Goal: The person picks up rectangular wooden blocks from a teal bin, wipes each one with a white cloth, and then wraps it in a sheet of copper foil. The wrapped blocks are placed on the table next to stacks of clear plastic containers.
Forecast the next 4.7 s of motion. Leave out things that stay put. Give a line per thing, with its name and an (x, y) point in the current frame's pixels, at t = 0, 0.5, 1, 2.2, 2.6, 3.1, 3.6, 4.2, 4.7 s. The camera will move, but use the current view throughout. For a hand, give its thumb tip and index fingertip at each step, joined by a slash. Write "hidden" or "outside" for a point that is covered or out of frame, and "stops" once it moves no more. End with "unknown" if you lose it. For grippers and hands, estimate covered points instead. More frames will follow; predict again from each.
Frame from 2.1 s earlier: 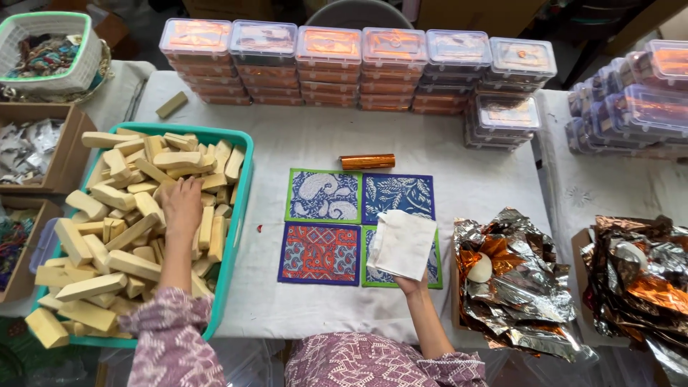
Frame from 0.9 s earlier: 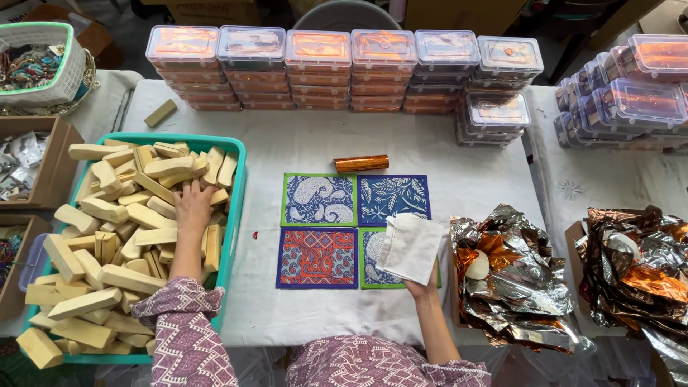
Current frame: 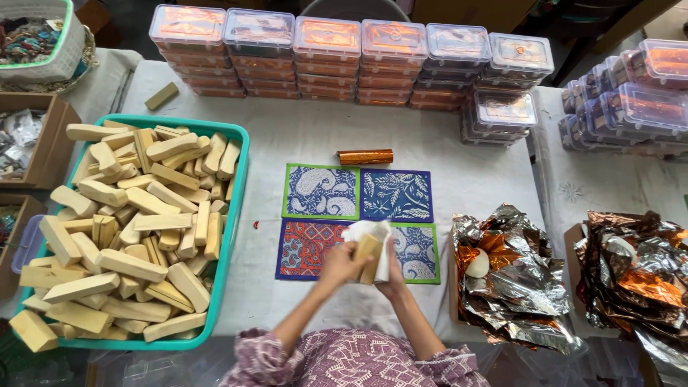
white cloth: (371, 239) (388, 246) (365, 249) (369, 258) (414, 241) (392, 244) (372, 254) (392, 246) (375, 255)
rectangular wooden block: (363, 256) (333, 223) stops
rectangular wooden block: (372, 261) (391, 259) (359, 248) (345, 255) (366, 250) (384, 247) (366, 236) (388, 263) (360, 248)
left hand: (372, 259)/(361, 251) (372, 258)/(344, 223) (367, 272)/(328, 234) (358, 262)/(359, 255) (352, 261)/(355, 241) (383, 262)/(378, 247) (370, 259)/(353, 229) (389, 288)/(381, 248) (371, 269)/(338, 225)
right hand: (393, 240)/(368, 238) (407, 239)/(390, 235) (366, 246)/(360, 237) (380, 248)/(369, 246) (447, 241)/(418, 228) (406, 241)/(391, 233) (379, 245)/(370, 236) (406, 241)/(398, 237) (377, 248)/(368, 244)

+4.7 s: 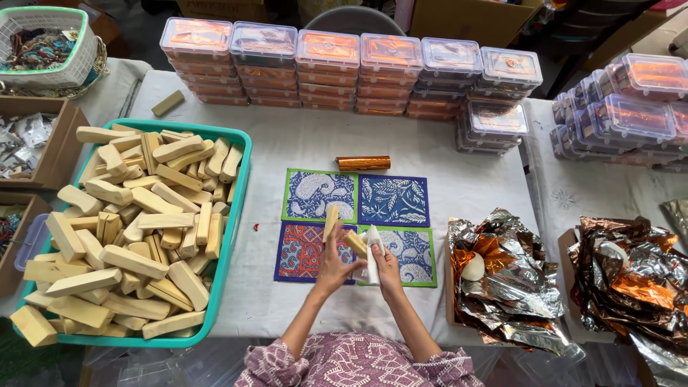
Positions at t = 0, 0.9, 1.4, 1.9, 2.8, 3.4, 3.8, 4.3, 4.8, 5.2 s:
white cloth: (373, 253) (367, 248) (389, 246) (378, 249) (381, 224) (389, 226) (375, 225) (365, 231) (388, 230) (362, 234)
rectangular wooden block: (331, 223) (331, 223) (331, 223) (331, 223) (331, 218) (375, 229) (378, 245) (353, 235) (381, 250) (362, 226)
rectangular wooden block: (358, 244) (366, 237) (381, 261) (382, 264) hidden hidden hidden hidden (375, 229) (375, 229)
left hand: (368, 264)/(337, 220) (367, 261)/(335, 222) (371, 267)/(370, 258) (383, 284)/(365, 232) (336, 240)/(330, 223) (376, 248)/(366, 226) (377, 260)/(358, 230) (359, 242)/(346, 213) (382, 267)/(365, 231) (366, 251)/(348, 217)
right hand: (374, 245)/(366, 242) (374, 243)/(366, 239) (401, 241)/(392, 241) (389, 246)/(376, 243) (373, 234)/(379, 217) (404, 227)/(386, 218) (390, 223)/(375, 221) (370, 233)/(362, 235) (401, 229)/(391, 225) (371, 233)/(366, 225)

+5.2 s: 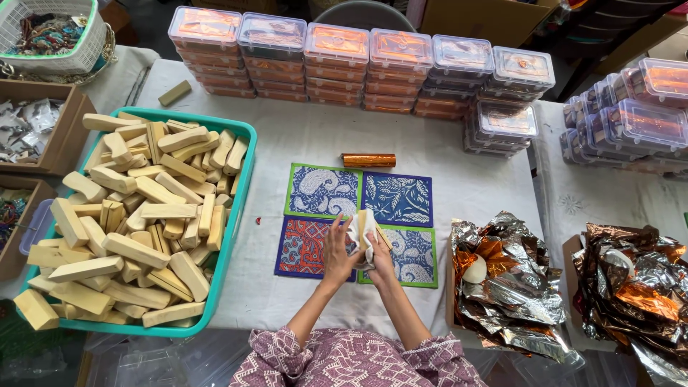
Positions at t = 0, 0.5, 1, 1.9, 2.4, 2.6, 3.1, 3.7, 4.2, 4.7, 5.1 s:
white cloth: (362, 234) (372, 222) (382, 238) (373, 221) (370, 229) (378, 225) (390, 230) (378, 231) (390, 223) (384, 226) (369, 233)
rectangular wooden block: (362, 227) (352, 231) (354, 232) (353, 228) (352, 225) (352, 225) (352, 225) (352, 225) (328, 217) (379, 243) (357, 219)
rectangular wooden block: (383, 239) (383, 239) (383, 239) (372, 243) (367, 245) (365, 241) (371, 245) (370, 219) stops
left hand: (366, 251)/(349, 217) (352, 248)/(342, 223) (354, 250)/(351, 234) (360, 254)/(359, 243) (368, 242)/(355, 216) (361, 242)/(354, 228) (378, 251)/(371, 242) (369, 247)/(350, 216) (338, 229)/(329, 219) (381, 262)/(371, 235) (361, 244)/(349, 225)
right hand: (371, 234)/(367, 225) (377, 234)/(378, 221) (391, 246)/(388, 230) (372, 239)/(366, 223) (367, 234)/(368, 232) (377, 228)/(377, 227) (397, 224)/(405, 211) (384, 226)/(375, 228) (403, 220)/(392, 215) (393, 223)/(381, 218) (370, 232)/(366, 228)

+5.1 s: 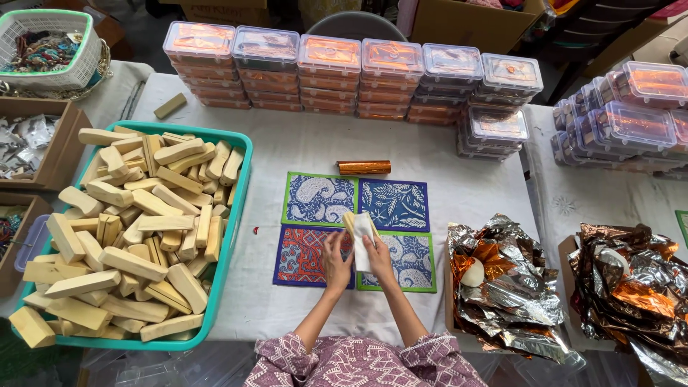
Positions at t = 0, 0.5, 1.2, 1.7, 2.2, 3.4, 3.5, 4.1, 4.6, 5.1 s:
white cloth: (363, 239) (372, 232) (215, 192) (197, 195) stops
rectangular wooden block: (366, 224) (366, 224) (366, 224) (368, 224) (391, 226) (363, 225) (363, 225) (361, 227) (361, 227) (363, 235)
left hand: (355, 250)/(342, 231) (365, 246)/(361, 239) (220, 204)/(178, 210) (333, 236)/(323, 220) (358, 249)/(350, 240) (357, 240)/(352, 230) (357, 240)/(352, 230) (357, 241)/(351, 233) (357, 241)/(349, 234) (352, 244)/(346, 224)
right hand: (363, 237)/(360, 233) (381, 231)/(377, 220) (393, 229)/(390, 220) (366, 247)/(367, 229) (388, 241)/(387, 228) (364, 243)/(367, 228) (363, 244)/(367, 229) (362, 246)/(365, 231) (361, 245)/(364, 231) (379, 238)/(389, 225)

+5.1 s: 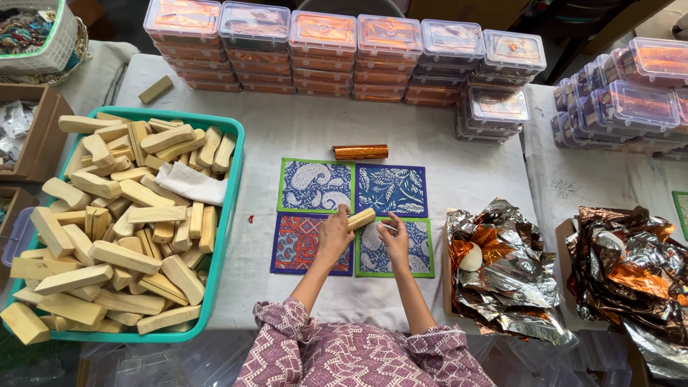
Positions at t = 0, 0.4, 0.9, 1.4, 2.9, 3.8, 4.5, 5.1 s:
copper foil sheet: hidden hidden hidden hidden (502, 233) (507, 230) (527, 220) (383, 213)
left hand: (352, 231)/(345, 211) (353, 231)/(350, 218) (352, 223)/(353, 205) (353, 227)/(354, 208) (317, 230)/(312, 220) (315, 235)/(313, 225) (316, 228)/(309, 221) (385, 241)/(369, 209)
right hand: (379, 225)/(388, 211) (367, 226)/(358, 209) (369, 225)/(367, 206) (370, 230)/(368, 212) (496, 244)/(503, 242) (493, 242)/(498, 242) (493, 218)/(502, 211) (368, 249)/(367, 222)

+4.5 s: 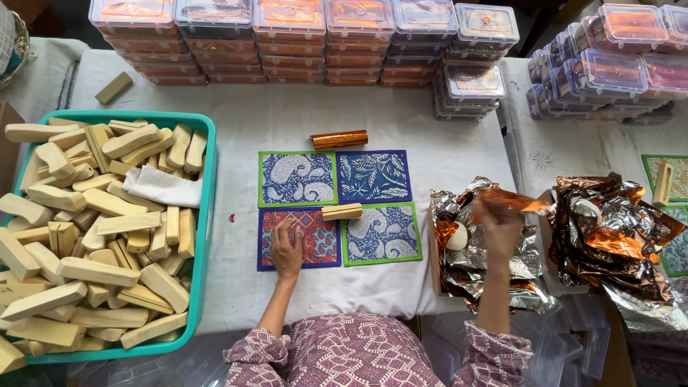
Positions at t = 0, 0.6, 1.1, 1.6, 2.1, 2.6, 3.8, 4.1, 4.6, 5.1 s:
rectangular wooden block: (342, 210) (342, 210) (363, 217) (372, 213) (381, 210) (388, 207) (350, 222) (351, 219) (348, 227) (347, 225)
rectangular wooden block: (342, 215) (342, 215) (362, 223) (370, 218) (376, 214) (383, 211) (349, 229) (350, 226) (348, 234) (348, 233)
copper foil sheet: (510, 204) (367, 208) (329, 214) (330, 209) (331, 205) (340, 209) (342, 195) stops
left hand: (299, 227)/(292, 219) (370, 237)/(352, 205) (306, 209)/(295, 200) (301, 230)/(281, 218) (303, 226)/(304, 211) (316, 206)/(306, 206) (339, 234)/(335, 210) (339, 229)/(340, 211) (338, 238)/(329, 221) (335, 231)/(329, 217)
right hand: (476, 204)/(484, 197) (353, 244)/(351, 217) (362, 230)/(361, 217) (358, 226)/(359, 197) (355, 226)/(354, 207) (388, 226)/(398, 209) (360, 236)/(356, 214) (362, 231)/(360, 212) (359, 239)/(361, 224) (358, 239)/(357, 213)

